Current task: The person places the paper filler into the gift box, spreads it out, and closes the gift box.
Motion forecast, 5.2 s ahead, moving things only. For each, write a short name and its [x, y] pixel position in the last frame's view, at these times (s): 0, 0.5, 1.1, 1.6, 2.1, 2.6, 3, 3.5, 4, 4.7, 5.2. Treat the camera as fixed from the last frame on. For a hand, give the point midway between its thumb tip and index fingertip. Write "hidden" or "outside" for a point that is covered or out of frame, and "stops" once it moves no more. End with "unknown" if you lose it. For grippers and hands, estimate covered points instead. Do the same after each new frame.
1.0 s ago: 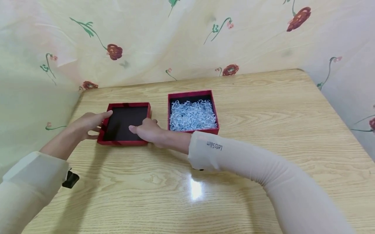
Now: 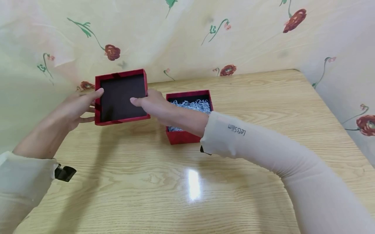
red gift box lid with bow: [122, 98] [140, 92] [168, 91] [183, 87] [186, 78] [185, 78] [181, 78] [182, 78] [184, 78] [186, 82] [188, 90]
left hand: [109, 92] [125, 87] [151, 87] [167, 84] [168, 78] [160, 76] [155, 75] [153, 76] [155, 75] [158, 88] [162, 91]
right hand: [138, 97] [166, 89] [196, 90] [213, 87] [224, 77] [225, 77] [222, 79] [220, 79] [219, 78] [225, 84] [223, 90]

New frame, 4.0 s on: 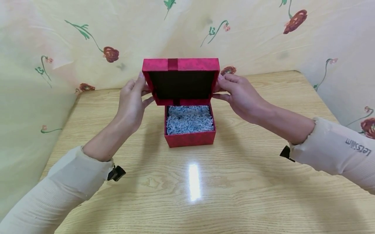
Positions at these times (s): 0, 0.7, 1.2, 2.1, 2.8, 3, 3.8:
red gift box lid with bow: [182, 81] [184, 85] [186, 92] [188, 95] [189, 98] [189, 102] [189, 111]
left hand: [152, 77] [156, 91] [160, 93] [162, 101] [163, 107] [164, 111] [166, 120]
right hand: [218, 80] [224, 86] [221, 93] [223, 96] [225, 101] [225, 104] [224, 118]

